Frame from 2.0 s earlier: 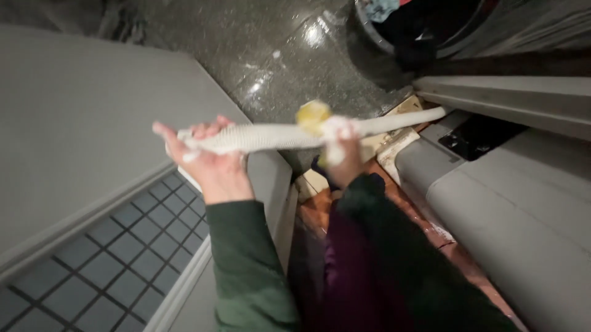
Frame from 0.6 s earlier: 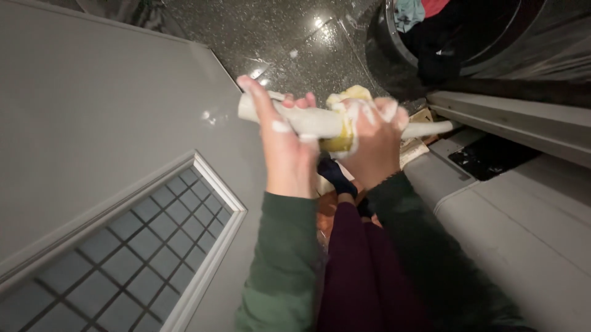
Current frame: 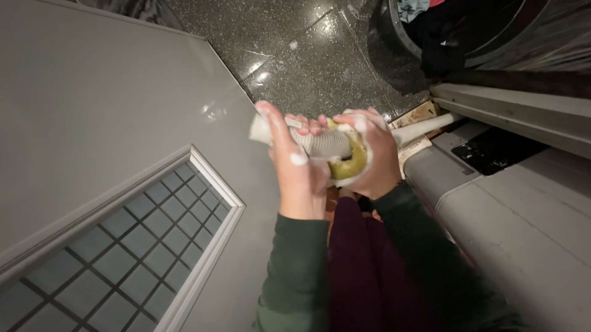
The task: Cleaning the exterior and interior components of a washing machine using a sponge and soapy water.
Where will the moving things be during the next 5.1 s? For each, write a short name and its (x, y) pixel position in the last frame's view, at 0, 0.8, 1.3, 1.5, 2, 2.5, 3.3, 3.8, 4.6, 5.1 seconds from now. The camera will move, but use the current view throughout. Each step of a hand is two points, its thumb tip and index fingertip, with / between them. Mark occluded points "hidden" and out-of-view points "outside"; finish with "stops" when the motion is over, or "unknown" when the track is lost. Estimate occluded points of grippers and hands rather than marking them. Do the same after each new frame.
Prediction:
white corrugated drain hose: (331, 144) (326, 159) (329, 159) (326, 156) (331, 170) (352, 182) (323, 196) (347, 204) (365, 123) (371, 159)
soapy yellow sponge: (352, 155) (342, 157) (356, 146) (357, 142) (361, 175) (311, 224) (331, 165) (364, 196) (404, 110) (417, 144)
left hand: (255, 106)/(288, 124) (251, 132)/(282, 141) (222, 148)/(258, 157) (215, 146)/(250, 156) (237, 150)/(269, 159) (279, 182)/(284, 175) (307, 165)/(310, 131) (315, 131)/(334, 122) (371, 130)/(370, 113) (360, 140)/(351, 118)
right hand: (323, 169)/(341, 120) (319, 171)/(332, 141) (345, 165)/(352, 136) (345, 159)/(351, 132) (346, 176)/(357, 151) (301, 216)/(301, 204) (321, 179)/(313, 157) (363, 192)/(364, 170) (376, 117)/(383, 103) (401, 131)/(408, 124)

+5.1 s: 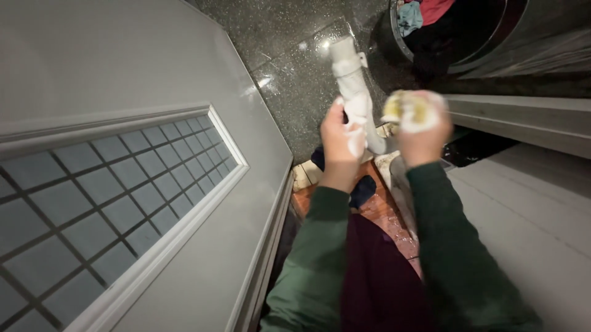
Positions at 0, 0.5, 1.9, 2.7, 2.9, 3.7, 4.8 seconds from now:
white corrugated drain hose: (369, 131) (371, 137) (345, 135) (344, 120) (339, 110) (340, 107) (336, 95)
soapy yellow sponge: (408, 111) (409, 81) (352, 106) (394, 133) (360, 110) (364, 101) (382, 112)
left hand: (362, 113)/(356, 95) (378, 131)/(374, 120) (341, 142)/(328, 102) (291, 69)/(295, 74) (282, 66)/(289, 74) (266, 88)/(272, 97) (281, 85)/(267, 81)
right hand: (397, 100)/(403, 93) (400, 86)/(407, 74) (368, 113)/(358, 104) (392, 135)/(390, 122) (363, 118)/(360, 103) (369, 98)/(361, 97) (378, 117)/(383, 109)

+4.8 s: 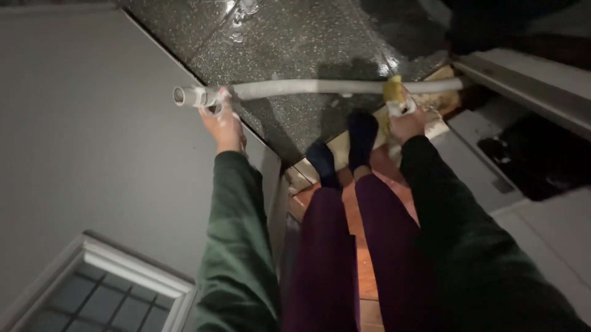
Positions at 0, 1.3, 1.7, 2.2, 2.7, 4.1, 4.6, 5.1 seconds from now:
white corrugated drain hose: (319, 87) (284, 68) (308, 79) (309, 79) (307, 81) (291, 86) (292, 145) (318, 224)
soapy yellow sponge: (396, 95) (300, 71) (348, 82) (410, 92) (341, 84) (324, 81) (327, 116) (268, 153)
left hand: (227, 93)/(204, 89) (256, 54)/(252, 67) (257, 57)/(255, 70) (255, 53)/(257, 66) (248, 49)/(241, 63) (233, 51)/(224, 66) (264, 90)/(247, 86) (338, 223)/(326, 171)
right hand: (390, 106)/(398, 90) (306, 76)/(303, 71) (365, 88)/(368, 82) (410, 98)/(421, 85) (341, 94)/(343, 87) (320, 102)/(323, 80) (320, 129)/(324, 99) (260, 192)/(238, 86)

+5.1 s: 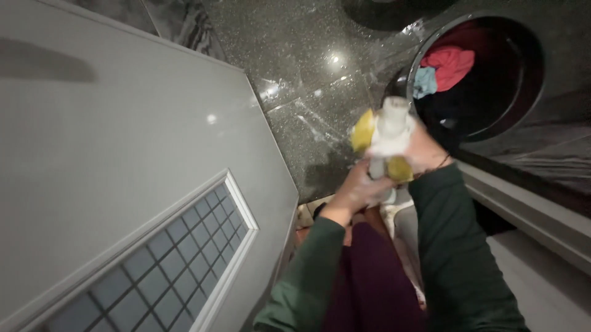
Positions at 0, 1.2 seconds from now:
white corrugated drain hose: (380, 175) (383, 188)
soapy yellow sponge: (377, 140) (389, 145)
left hand: (386, 179)/(383, 161) (387, 198)/(374, 173)
right hand: (372, 150)/(372, 120) (377, 149)/(376, 143)

